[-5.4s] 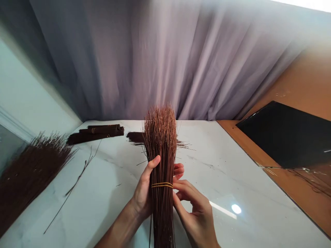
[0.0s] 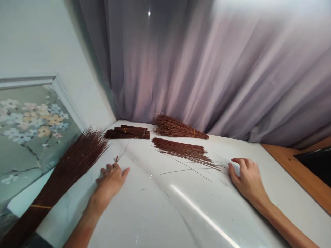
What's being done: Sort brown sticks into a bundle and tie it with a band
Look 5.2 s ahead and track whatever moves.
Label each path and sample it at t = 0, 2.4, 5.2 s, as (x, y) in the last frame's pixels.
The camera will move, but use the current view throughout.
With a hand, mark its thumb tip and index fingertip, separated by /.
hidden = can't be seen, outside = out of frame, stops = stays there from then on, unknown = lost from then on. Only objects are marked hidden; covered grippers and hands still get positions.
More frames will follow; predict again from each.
large bushy bundle of brown sticks: (179, 129) (175, 161) hidden
right hand: (228, 165)/(228, 161) (169, 158)/(172, 159) (134, 133)/(135, 128)

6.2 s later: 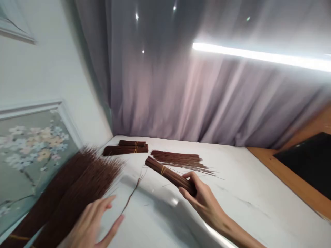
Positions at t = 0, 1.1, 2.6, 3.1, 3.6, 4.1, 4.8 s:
thick bundle of short brown sticks: (171, 176) (193, 222) hidden (194, 219) (194, 219) (187, 215) (198, 201)
yellow rubber band: (163, 170) (184, 219) hidden (184, 217) (184, 217) (184, 214) (194, 191)
loose pile of thin brown sticks: (177, 160) (182, 158) (178, 154) (185, 154) stops
right hand: (182, 186)/(183, 183) (216, 244)/(207, 227) unknown

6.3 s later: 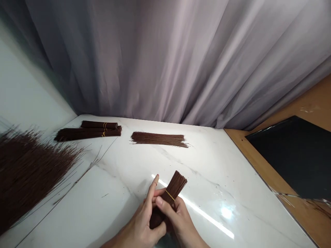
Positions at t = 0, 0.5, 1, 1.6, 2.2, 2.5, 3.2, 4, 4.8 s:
thick bundle of short brown sticks: (168, 200) (170, 206) (170, 205) (168, 205) (169, 206) (172, 209) (173, 210) (159, 197) (154, 204)
yellow rubber band: (171, 196) (175, 198) (179, 192) (178, 191) (181, 187) (184, 187) (191, 186) (232, 203) hidden
left hand: (169, 220)/(157, 175) (168, 229)/(153, 177) (170, 225)/(153, 177) (169, 224)/(152, 178) (171, 229)/(154, 178) (174, 230)/(155, 179) (176, 229)/(157, 179) (159, 211)/(162, 195) (160, 218)/(164, 190)
right hand: (157, 198)/(151, 196) (204, 165)/(193, 162) (173, 181)/(167, 192) (167, 190)/(162, 193) (184, 185)/(175, 175) (183, 173)/(182, 191) (185, 177)/(180, 192) (226, 180)/(232, 179) unknown

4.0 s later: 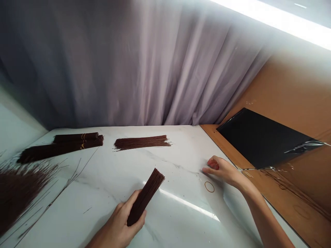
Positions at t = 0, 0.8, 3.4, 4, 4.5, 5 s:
thick bundle of short brown sticks: (145, 197) (141, 204) (141, 201) stops
slim banded bundle of brown sticks: (63, 146) (63, 146) (66, 145) (66, 145) (70, 140) (63, 134)
left hand: (145, 210)/(148, 194) (148, 218)/(149, 189) (85, 137)/(85, 134) (79, 151)/(80, 147) (79, 139)/(84, 138) (75, 130)/(78, 131)

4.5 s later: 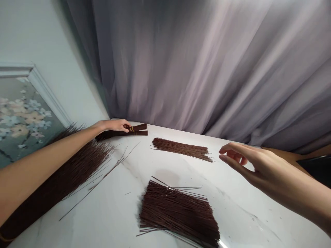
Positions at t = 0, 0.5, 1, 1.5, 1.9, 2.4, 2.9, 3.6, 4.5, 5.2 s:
slim banded bundle of brown sticks: (124, 130) (121, 124) (121, 117) (119, 115) (116, 112) (117, 124) (126, 132) stops
long tapered banded bundle of brown sticks: (123, 134) (123, 134) (123, 134) (123, 134) (121, 130) (143, 132) (210, 175) (193, 213) (195, 153) (193, 156)
left hand: (130, 130)/(132, 130) (129, 123)/(130, 123) (133, 118)/(130, 117) unknown
right hand: (220, 155)/(220, 157) (217, 157)/(217, 157) (212, 156)/(214, 160) (163, 148)/(162, 150) (140, 134)/(139, 128) (191, 143)/(184, 135) (257, 213)/(255, 198) (199, 211)/(192, 193) (208, 156)/(204, 155) (205, 158)/(203, 157)

